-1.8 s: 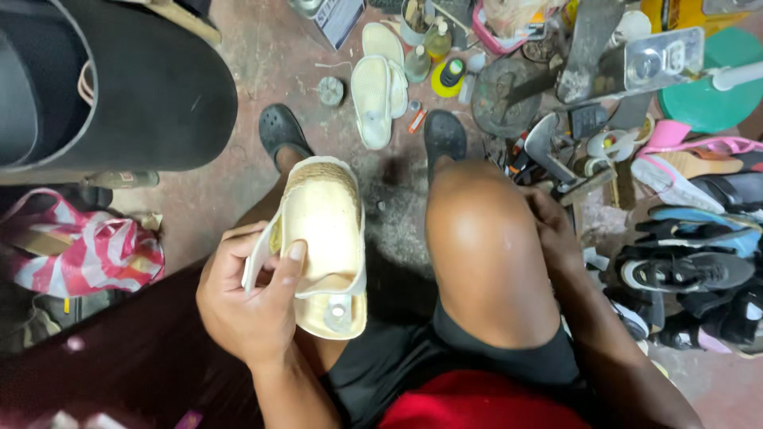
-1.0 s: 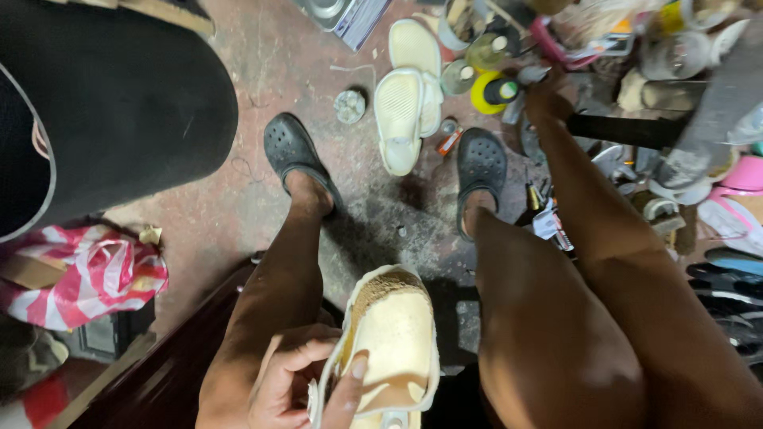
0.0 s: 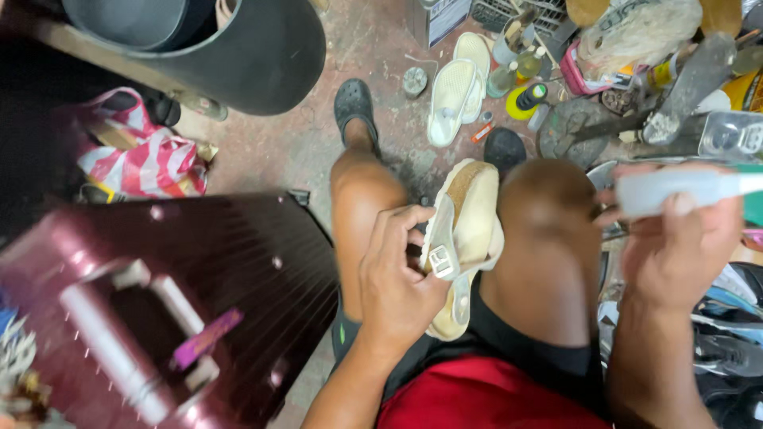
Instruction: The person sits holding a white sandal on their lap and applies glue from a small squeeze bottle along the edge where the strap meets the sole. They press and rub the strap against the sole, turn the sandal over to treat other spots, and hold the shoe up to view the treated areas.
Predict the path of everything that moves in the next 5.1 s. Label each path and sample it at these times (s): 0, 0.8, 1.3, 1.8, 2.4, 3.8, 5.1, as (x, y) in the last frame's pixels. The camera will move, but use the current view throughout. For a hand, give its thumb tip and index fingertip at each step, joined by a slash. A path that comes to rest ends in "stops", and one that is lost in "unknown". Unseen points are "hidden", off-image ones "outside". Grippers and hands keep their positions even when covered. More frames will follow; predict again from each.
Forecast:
white cork-soled buckle sandal: (463, 244) (442, 343) (451, 372) (451, 372) (424, 346) (433, 360) (444, 339)
small translucent glue squeeze bottle: (670, 191) (457, 380) (436, 371) (489, 322) (481, 327) (487, 370) (504, 332)
small white glue bottle cap: (746, 182) (444, 338) (389, 325) (363, 312) hidden (400, 341) hidden
left hand: (454, 255)/(429, 213) (426, 367)/(448, 328) (405, 332)/(416, 315) (382, 294)/(382, 285) (401, 311)/(403, 299) (432, 365)/(409, 322) (428, 289)/(427, 281)
right hand: (672, 200)/(665, 185) (451, 361)/(438, 323) (419, 340)/(428, 303) (472, 301)/(463, 268) (481, 308)/(471, 270) (495, 356)/(486, 327) (506, 296)/(514, 280)

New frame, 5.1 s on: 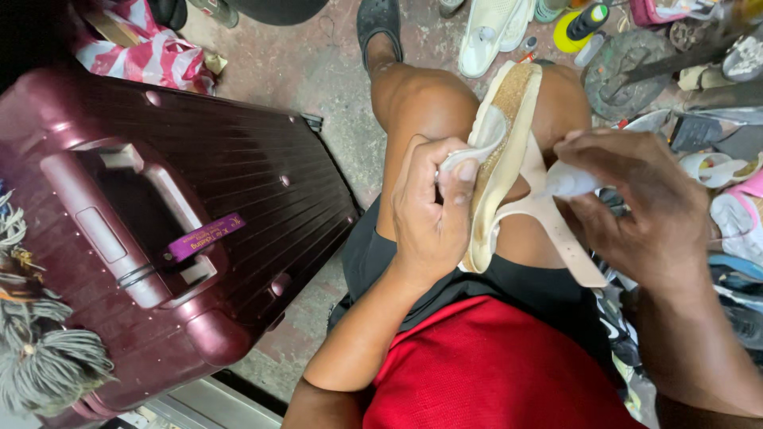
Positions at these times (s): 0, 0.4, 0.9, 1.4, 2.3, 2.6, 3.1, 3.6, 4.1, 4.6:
white cork-soled buckle sandal: (501, 167) (542, 161) (576, 139) (561, 128) (556, 123) (548, 119) (546, 120) (545, 118) (539, 114) (537, 108)
small translucent glue squeeze bottle: (572, 180) (622, 125) (601, 101) (591, 100) (594, 94) (591, 92) (591, 92) (591, 89) (587, 90) (592, 80)
left hand: (467, 163)/(466, 154) (490, 132)/(500, 120) (517, 112)/(521, 102) (514, 112)/(520, 99) (513, 114)/(519, 99) (512, 111)/(517, 96) (509, 111)/(518, 97) (507, 113)/(519, 96) (502, 116)/(513, 100) (499, 114)/(513, 93)
right hand: (556, 184)/(574, 155) (613, 129)/(623, 95) (628, 109)/(602, 75) (611, 116)/(580, 85) (597, 114)/(580, 81) (594, 108)/(575, 78) (590, 116)/(576, 81) (590, 106)/(581, 80) (583, 111)/(574, 86) (589, 95)/(577, 69)

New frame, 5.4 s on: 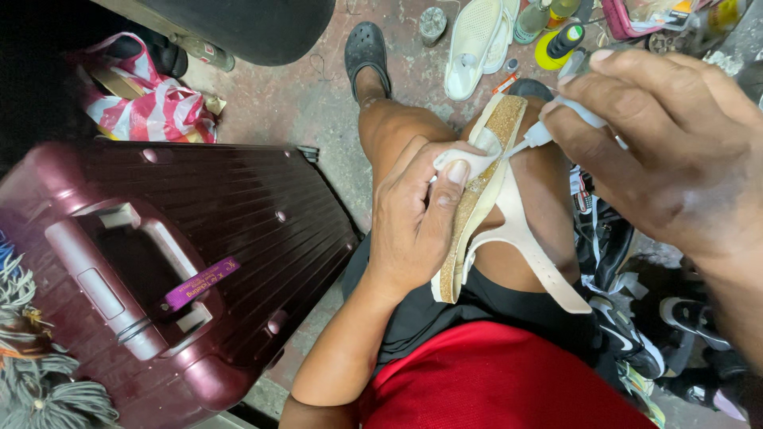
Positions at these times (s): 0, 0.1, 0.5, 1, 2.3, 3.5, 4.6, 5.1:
white cork-soled buckle sandal: (482, 197) (483, 197) (482, 195) (474, 197) (444, 201) (375, 217) (428, 254) (408, 244)
small translucent glue squeeze bottle: (564, 122) (559, 124) (557, 115) (581, 111) (604, 117) (483, 123) (465, 141) (465, 141)
left hand: (457, 166)/(474, 151) (458, 165)/(474, 153) (459, 168)/(477, 156) (441, 181)/(458, 164) (418, 191)/(408, 157) (351, 184)/(353, 199) (408, 270)/(404, 255) (427, 280)/(393, 284)
right hand: (576, 125)/(550, 108) (565, 128)/(542, 112) (557, 124)/(536, 101) (547, 130)/(579, 89) (605, 118)/(631, 99) (478, 112)/(474, 93) (463, 239)/(459, 211) (470, 225)/(486, 201)

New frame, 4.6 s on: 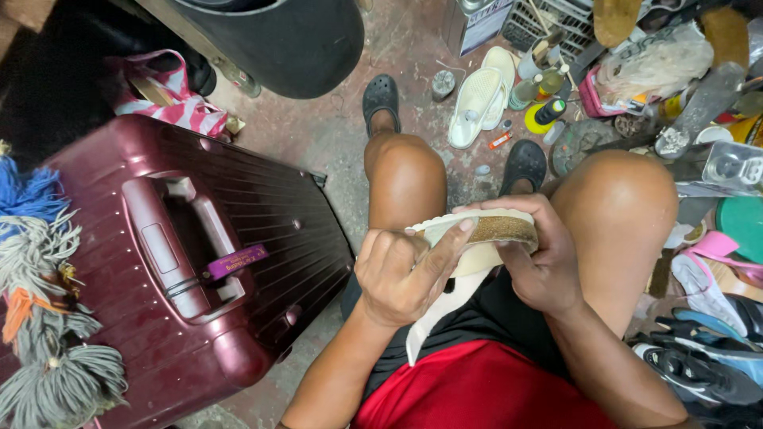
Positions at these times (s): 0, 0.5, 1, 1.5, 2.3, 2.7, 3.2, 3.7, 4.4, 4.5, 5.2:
white cork-soled buckle sandal: (471, 236) (457, 226) (487, 205) (507, 198) (469, 127) (479, 132) (497, 143) (497, 148) (502, 153) (502, 154) (479, 139)
left hand: (456, 246)/(467, 221) (478, 248)/(454, 245) (490, 264)/(501, 249) (484, 231)/(518, 250) (498, 181)/(486, 158) (501, 186)/(485, 169) (513, 206)/(486, 172) (511, 210)/(486, 169) (511, 212)/(497, 184) (509, 212)/(495, 184) (497, 188)/(483, 171)
right hand: (495, 232)/(494, 209) (503, 219)/(517, 201) (531, 229)/(561, 213) (513, 238)/(581, 226) (524, 199)/(513, 158) (526, 199)/(516, 161) (546, 181)/(516, 160) (548, 185)/(517, 166) (541, 190)/(521, 179) (542, 189)/(525, 178) (508, 213)/(502, 160)

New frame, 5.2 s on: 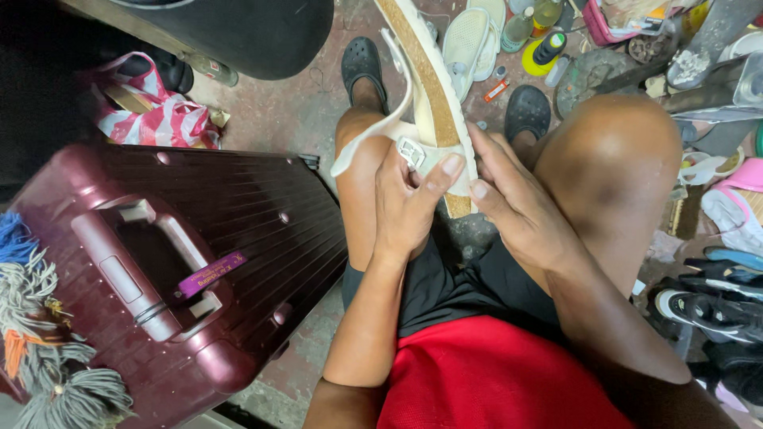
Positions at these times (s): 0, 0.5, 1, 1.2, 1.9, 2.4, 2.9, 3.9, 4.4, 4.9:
white cork-soled buckle sandal: (432, 105) (427, 108) (431, 110) (431, 113) (439, 119) (435, 112) (427, 105) (433, 106) (414, 110) (416, 111)
small white glue bottle cap: hidden hidden (413, 166) (413, 169) (417, 171) hidden hidden hidden hidden (421, 184)
left hand: (455, 160)/(445, 139) (452, 154)/(449, 136) (452, 148)/(457, 139) (452, 149)/(457, 140) (457, 148)/(460, 137) (442, 133)/(455, 133) (431, 145)/(448, 135) (496, 182)/(472, 140) (398, 124)/(438, 134) (445, 167)/(451, 157)
right hand: (471, 186)/(466, 124) (479, 181)/(464, 124) (488, 183)/(473, 134) (489, 185)/(472, 133) (494, 187)/(479, 139) (460, 210)/(475, 128) (466, 191)/(483, 119) (460, 198)/(490, 127) (447, 199)/(469, 130) (454, 196)/(449, 154)

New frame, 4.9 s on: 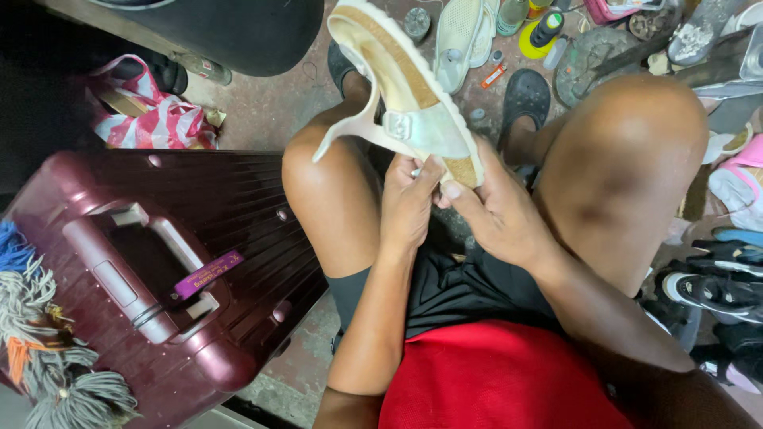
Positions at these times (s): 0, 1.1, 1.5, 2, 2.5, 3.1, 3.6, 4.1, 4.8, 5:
white cork-soled buckle sandal: (405, 98) (378, 52) (408, 40) (415, 48) (441, 45) (440, 122) (460, 138) (435, 148) stops
small translucent glue squeeze bottle: (477, 116) (477, 116) (477, 116) (474, 111) (548, 49) (548, 168) (550, 190) (520, 204) (524, 196) (534, 206)
left hand: (438, 154)/(445, 144) (394, 97)/(410, 87) (410, 83)/(425, 74) (410, 89)/(422, 78) (438, 96)/(451, 82) (443, 160)/(464, 148) (479, 197)/(465, 197) (461, 209)/(463, 209) (467, 210)/(471, 199) (466, 205)/(469, 200)
right hand: (446, 183)/(441, 141) (598, 93)/(590, 76) (482, 107)/(473, 77) (467, 101)/(458, 91) (532, 32)/(545, 22) (515, 193)/(524, 148) (516, 210)/(530, 176) (491, 220)/(502, 190) (498, 214)/(509, 178) (529, 212)/(532, 186)

